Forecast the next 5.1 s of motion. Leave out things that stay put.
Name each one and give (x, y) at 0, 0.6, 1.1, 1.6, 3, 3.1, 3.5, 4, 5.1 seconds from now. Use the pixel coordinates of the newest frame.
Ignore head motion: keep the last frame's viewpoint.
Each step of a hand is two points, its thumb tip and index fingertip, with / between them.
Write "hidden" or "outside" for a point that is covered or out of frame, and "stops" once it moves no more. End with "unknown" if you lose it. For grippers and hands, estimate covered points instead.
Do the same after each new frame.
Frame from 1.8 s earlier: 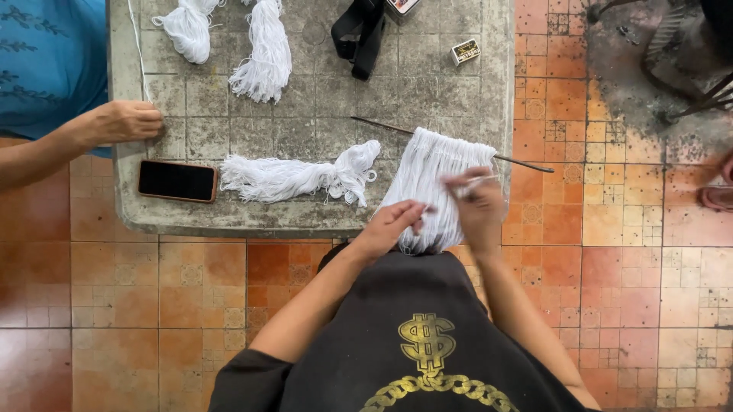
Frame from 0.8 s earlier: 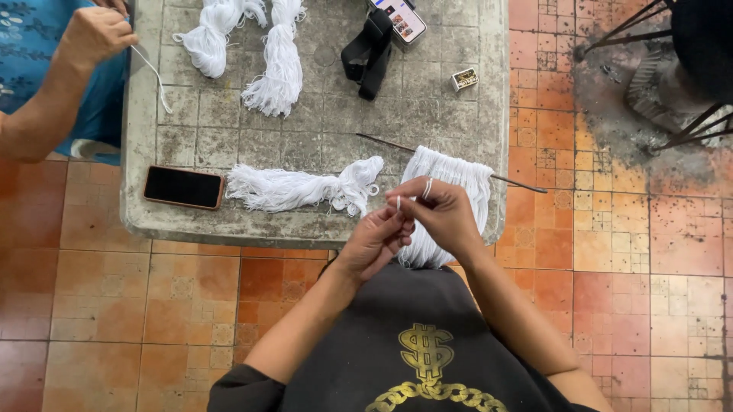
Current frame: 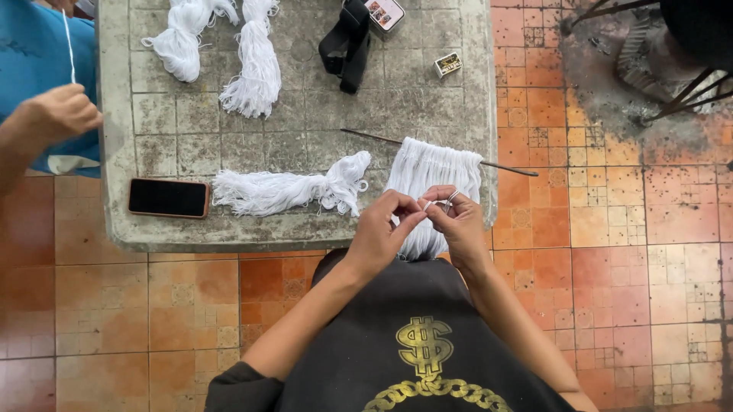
thin bunch of white string strands: (433, 204) (429, 203) (426, 213) (427, 219) (440, 218) (442, 216) (445, 217) (487, 194) (412, 208)
left hand: (424, 212)/(417, 211) (421, 204)/(421, 204) (407, 202)/(413, 209) (401, 202)/(406, 212) (429, 228)/(423, 229) (424, 230)/(417, 227) (409, 216)/(415, 219) (354, 191)/(350, 188) (346, 191)/(347, 186)
right hand: (421, 201)/(425, 199) (429, 203)/(424, 207) (426, 209)/(423, 217) (425, 219)/(423, 221) (464, 197)/(432, 185) (465, 196)/(439, 183) (479, 198)/(459, 176) (523, 174)/(516, 189) (360, 191)/(363, 192)

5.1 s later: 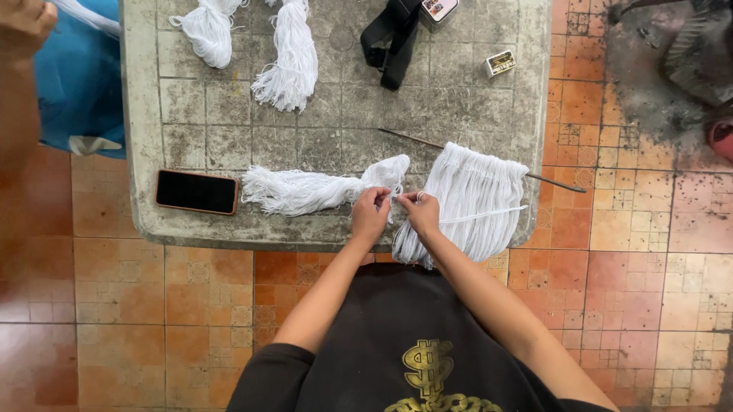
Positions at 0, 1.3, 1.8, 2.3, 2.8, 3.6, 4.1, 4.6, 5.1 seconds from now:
thin bunch of white string strands: (452, 219) (567, 254) (486, 233) (498, 242) (506, 253) (478, 261) (510, 245) (502, 253) (498, 263)
left hand: (387, 199)/(388, 195) (461, 222)/(475, 210) (464, 217)/(452, 223) (481, 240)/(477, 238) (493, 251)/(484, 228) (490, 225)/(482, 220) (460, 249)/(464, 270) (466, 271)/(455, 236) (485, 236)/(494, 228)
right hand: (398, 197)/(400, 197) (537, 253)/(537, 237) (467, 228)/(466, 228) (486, 228)/(477, 230) (476, 244)/(475, 250) (445, 264)/(450, 268) (490, 239)/(488, 251) (477, 250)/(477, 259) (473, 257)/(471, 258)

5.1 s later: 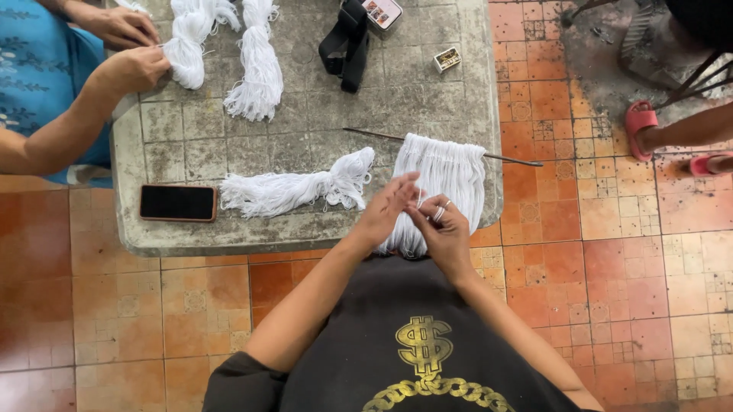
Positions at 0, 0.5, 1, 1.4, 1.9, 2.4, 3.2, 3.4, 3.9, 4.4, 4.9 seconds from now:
thin bunch of white string strands: (431, 212) (458, 207) (477, 209) (454, 218) (474, 207) (485, 205) (450, 204) (424, 193) (406, 202) (451, 196) (440, 193)
left hand: (413, 186)/(425, 182) (414, 217)/(416, 217) (422, 225)/(415, 202) (455, 195)/(454, 192) (427, 221)/(428, 238) (419, 228)/(416, 245) (390, 190)/(391, 192) (403, 194)/(403, 195) (402, 199)/(404, 192) (425, 210)/(424, 208) (428, 183)/(425, 185)
right hand: (409, 209)/(407, 211) (448, 193)/(442, 195) (452, 199)/(453, 213) (429, 224)/(432, 226) (455, 198)/(455, 208) (471, 188)/(468, 196) (449, 211)/(460, 206) (406, 202)/(407, 193) (389, 205)/(389, 199) (434, 190)/(439, 190) (431, 196)/(437, 197)

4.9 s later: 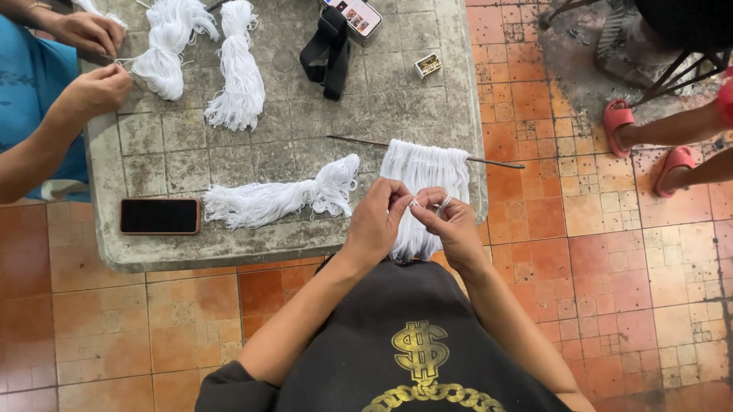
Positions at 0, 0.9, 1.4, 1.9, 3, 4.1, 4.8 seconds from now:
thin bunch of white string strands: (421, 204) (423, 203) (430, 205) (430, 201) (406, 192) (418, 209) (420, 190)
left hand: (410, 194)/(406, 196) (397, 191)/(398, 194) (393, 189)/(392, 194) (403, 200)/(399, 204) (382, 179)/(390, 158) (445, 234)/(433, 222) (416, 223)/(417, 196)
right hand: (413, 207)/(419, 207) (418, 200)/(414, 205) (421, 204)/(415, 201) (421, 202)/(408, 199) (408, 188)/(386, 197) (403, 213)/(405, 208) (425, 170)/(400, 175)

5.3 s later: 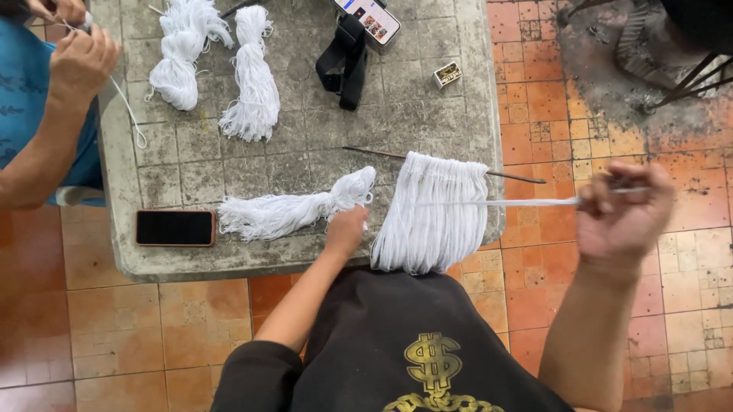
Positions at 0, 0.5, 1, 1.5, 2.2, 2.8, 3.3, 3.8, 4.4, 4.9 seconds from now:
thin bunch of white string strands: (544, 203) (441, 208) (441, 218) (467, 249) (456, 259) (466, 265) (483, 262) (479, 250) (487, 249) (461, 261)
left hand: (363, 216)/(361, 219) (372, 196)/(370, 195) (346, 202)/(355, 199) (405, 202)/(423, 190) (431, 247)/(444, 240) (410, 239)/(411, 231) (446, 233)/(440, 231) (452, 262)/(446, 255) (438, 255)/(436, 254) (444, 258)/(442, 254)
right hand: (648, 169)/(628, 177) (373, 188)/(378, 198) (403, 227)/(405, 235) (440, 249)/(444, 248) (426, 262)/(424, 257) (457, 263)/(457, 254) (474, 258)/(465, 254) (456, 238)/(448, 241) (471, 236)/(461, 228) (456, 255)/(451, 245)

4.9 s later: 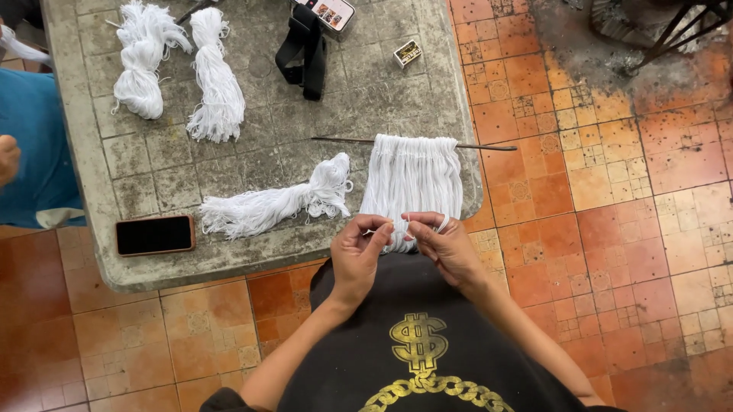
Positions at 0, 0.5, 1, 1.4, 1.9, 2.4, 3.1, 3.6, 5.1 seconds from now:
thin bunch of white string strands: (412, 228) (411, 232) (408, 233) (409, 233) (413, 236) (420, 215) (396, 183) (366, 192) (393, 210)
left hand: (390, 225)/(389, 221) (398, 230)/(396, 228) (401, 230)/(400, 229) (399, 230)/(398, 229) (405, 236)/(404, 235) (384, 237)/(382, 218) (277, 213)/(273, 212) (345, 206)/(340, 204) (383, 226)/(373, 217)
right hand: (410, 224)/(406, 216) (404, 231)/(403, 226) (406, 227)/(402, 226) (404, 222)/(400, 223) (409, 221)/(406, 223) (432, 194)/(433, 196) (482, 148)/(485, 151) (353, 211)/(352, 200) (379, 207)/(386, 204)

